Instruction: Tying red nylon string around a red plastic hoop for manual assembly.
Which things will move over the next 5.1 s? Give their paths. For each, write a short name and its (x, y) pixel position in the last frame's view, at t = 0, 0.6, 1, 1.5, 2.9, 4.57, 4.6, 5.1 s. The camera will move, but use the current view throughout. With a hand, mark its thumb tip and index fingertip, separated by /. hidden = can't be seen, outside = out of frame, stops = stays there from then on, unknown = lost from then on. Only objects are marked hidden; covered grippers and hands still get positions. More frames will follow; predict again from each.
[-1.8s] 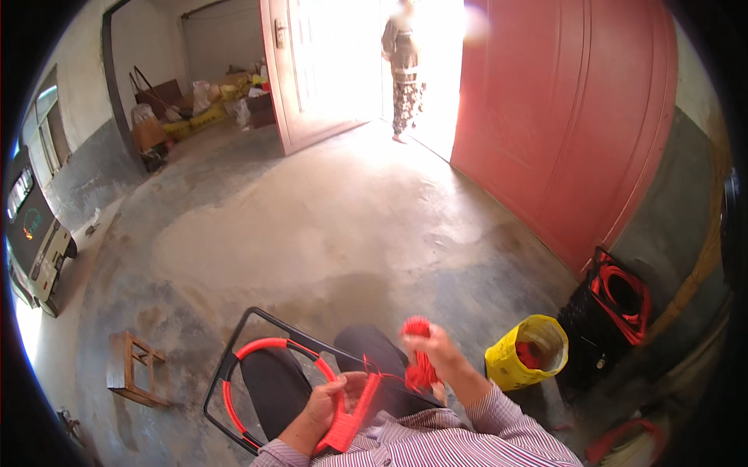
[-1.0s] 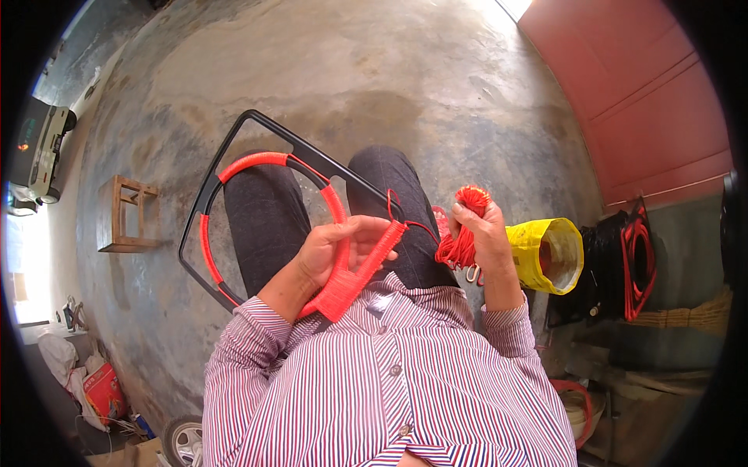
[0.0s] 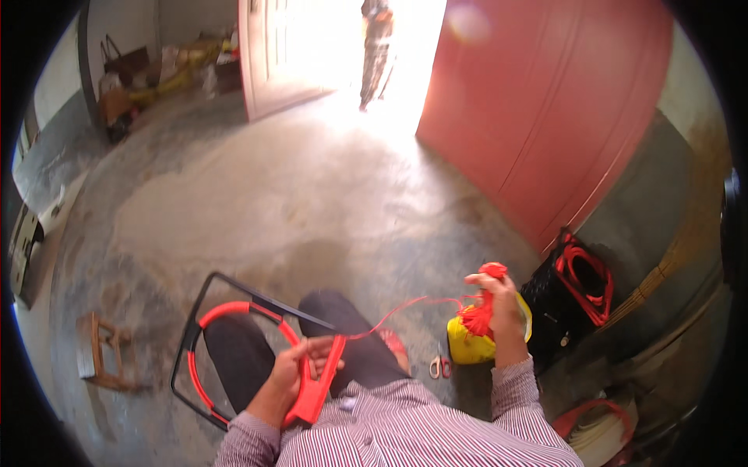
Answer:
bundle of red nylon string: (484, 300) (656, 316) (635, 329) (520, 321) (372, 370) (353, 323) (355, 324) (404, 347)
left hand: (305, 336)/(333, 340) (311, 328)/(343, 335) (315, 330)/(346, 337) (313, 331)/(344, 338) (336, 354)/(339, 343) (309, 344)/(317, 343) (309, 346)/(317, 345) (319, 343)/(338, 341)
right hand: (484, 274)/(485, 270) (698, 310)/(702, 265) (679, 316)/(681, 270) (540, 309)/(539, 272) (346, 362)/(340, 313) (357, 306)/(363, 281) (364, 302)/(371, 279) (403, 339)/(397, 325)

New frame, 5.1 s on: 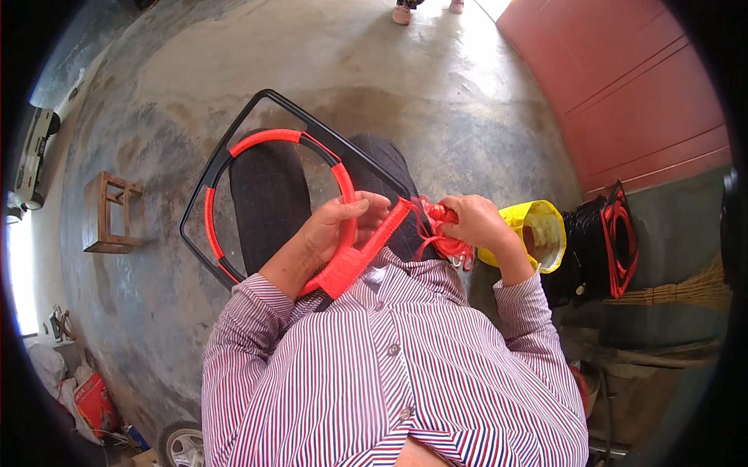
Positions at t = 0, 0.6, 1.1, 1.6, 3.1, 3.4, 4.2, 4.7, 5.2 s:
bundle of red nylon string: (448, 231) (436, 242) (486, 239) (460, 248) (416, 209) (415, 211) (415, 212) (413, 212) (421, 204)
left hand: (367, 202)/(386, 205) (369, 215)/(397, 206) (366, 218)/(392, 201) (365, 205)/(388, 205) (335, 462)/(429, 456) (345, 323)/(378, 291) (318, 188)/(327, 147) (320, 176)/(332, 144) (367, 213)/(347, 167)
right hand: (449, 222)/(446, 204) (429, 229)/(421, 226) (490, 212)/(490, 226) (442, 228)/(445, 231) (398, 205)/(402, 203) (398, 208)/(403, 207) (399, 216)/(405, 208) (395, 217)/(402, 210) (406, 200)/(414, 187)

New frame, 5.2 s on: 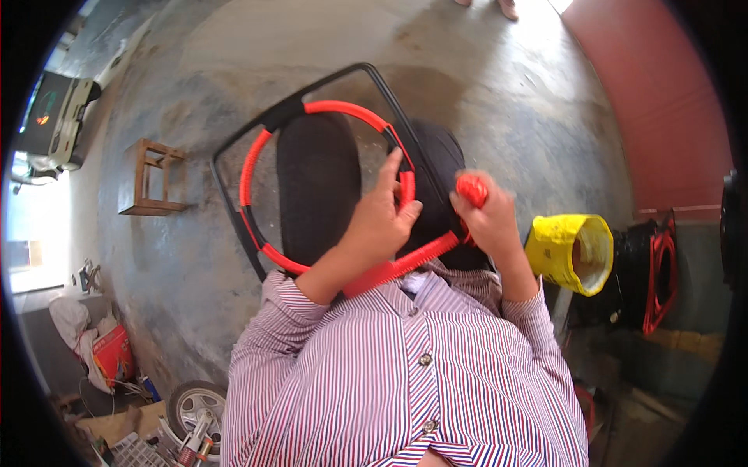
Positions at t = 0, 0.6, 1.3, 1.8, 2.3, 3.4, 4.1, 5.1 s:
black frame with red-wrapped hoop: (330, 189) (329, 180) (329, 184) (322, 186) (281, 214) (276, 213) (280, 218) (283, 223)
bundle of red nylon string: (471, 198) (576, 242) (481, 232) (474, 235) (461, 244) (477, 290) (438, 281) (427, 255)
left hand: (412, 201)/(395, 149) (403, 198)/(381, 138) (420, 193)/(388, 139) (415, 193)/(389, 145) (374, 196)/(380, 185) (362, 147)/(367, 146) (365, 159)/(370, 154) (364, 177)/(373, 174)
right hand: (455, 192)/(465, 179) (566, 242)/(567, 228) (461, 227)/(464, 223) (451, 231)/(456, 227) (440, 259)/(447, 245) (456, 279)/(458, 261) (418, 296)/(422, 281) (406, 268)/(405, 259)

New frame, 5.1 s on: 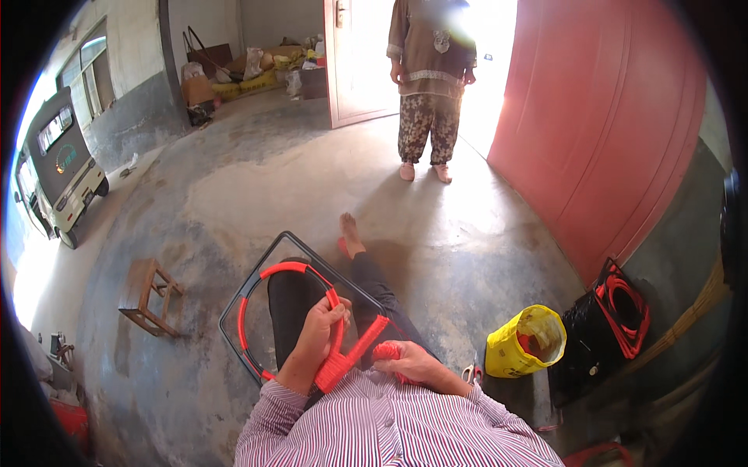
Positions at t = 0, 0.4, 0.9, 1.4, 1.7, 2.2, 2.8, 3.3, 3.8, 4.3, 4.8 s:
black frame with red-wrapped hoop: (293, 321) (296, 321) (301, 313) (309, 272) (321, 256) (374, 263) (365, 312) (380, 302) stops
bundle of red nylon string: (390, 356) (390, 351) (387, 352) (450, 280) (420, 326) (433, 335) (429, 340) (437, 322) (413, 335) (353, 275) (391, 304)
left hand: (342, 304)/(347, 303) (349, 312)/(349, 308) (345, 313)/(346, 308) (346, 294)/(341, 288) (358, 294)/(349, 283) (385, 281)/(383, 275) (371, 296)/(372, 301) (367, 300)/(367, 295) (413, 351)/(409, 317) (340, 268)/(350, 255) (378, 306)/(383, 297)
right hand: (376, 366)/(375, 362) (374, 363)/(368, 359) (373, 368)/(372, 365) (453, 259)/(439, 240) (403, 315)/(400, 311) (420, 318)/(417, 317) (416, 323)/(413, 322) (437, 301)/(430, 304) (399, 335)/(402, 321) (409, 321)/(390, 314) (399, 316)/(401, 294)

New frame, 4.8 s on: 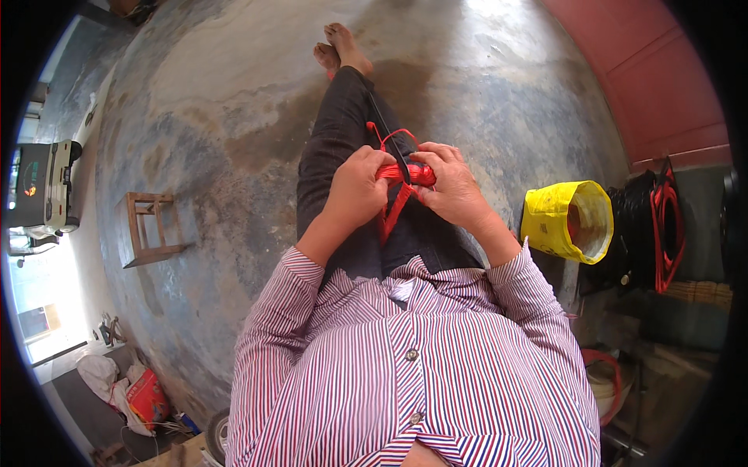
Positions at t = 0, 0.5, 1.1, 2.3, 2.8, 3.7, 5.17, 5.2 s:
bundle of red nylon string: (404, 174) (388, 185) (388, 179) (481, 219) (444, 232) (393, 182) (487, 228) (485, 235)
left hand: (385, 179)/(391, 164) (367, 188)/(373, 177) (368, 183)/(373, 173) (416, 199)/(412, 189) (419, 196)/(413, 186) (389, 163)/(391, 172) (388, 163)/(401, 173) (386, 164)/(399, 175)
right hand: (417, 190)/(418, 156) (569, 217)/(581, 213) (424, 205)/(427, 197) (476, 187)/(475, 176) (429, 225)/(428, 211) (412, 185)/(407, 165) (477, 222)/(477, 218) (476, 234)/(475, 229)

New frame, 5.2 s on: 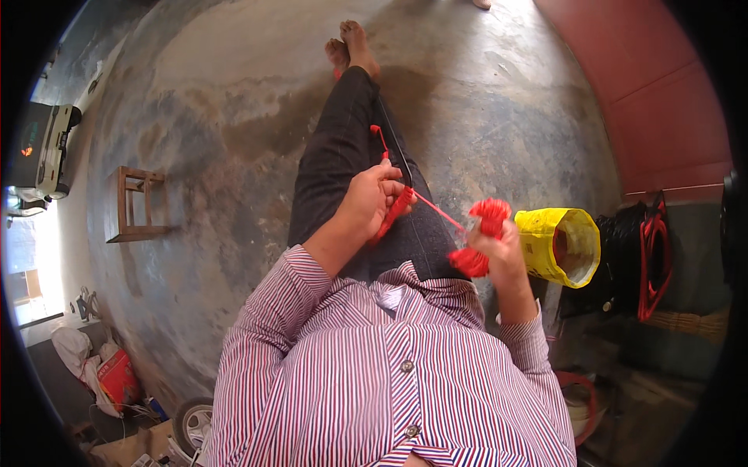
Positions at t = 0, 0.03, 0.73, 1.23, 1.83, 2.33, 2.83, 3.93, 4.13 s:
black frame with red-wrapped hoop: (394, 187) (394, 187) (393, 177) (393, 177) (393, 177) (393, 177) (392, 177) (395, 174) (393, 165)
bundle of red nylon string: (482, 237) (478, 244) (455, 235) (437, 214) (378, 164) (373, 161) (489, 187) (439, 227) (487, 217)
left hand: (389, 161)/(400, 173) (387, 161)/(399, 175) (394, 215)/(396, 213) (440, 244)/(436, 192) (380, 169)/(381, 136) (385, 170)/(387, 158) (407, 191)/(409, 192) (422, 195)/(420, 193) (418, 196)/(415, 154)
right hand: (472, 229)/(472, 225) (469, 241)/(469, 237) (474, 214)/(444, 225) (446, 196)/(419, 203) (449, 177)/(423, 176) (401, 175)/(408, 154) (535, 189)/(525, 179) (431, 218)/(432, 207) (469, 210)/(470, 198)

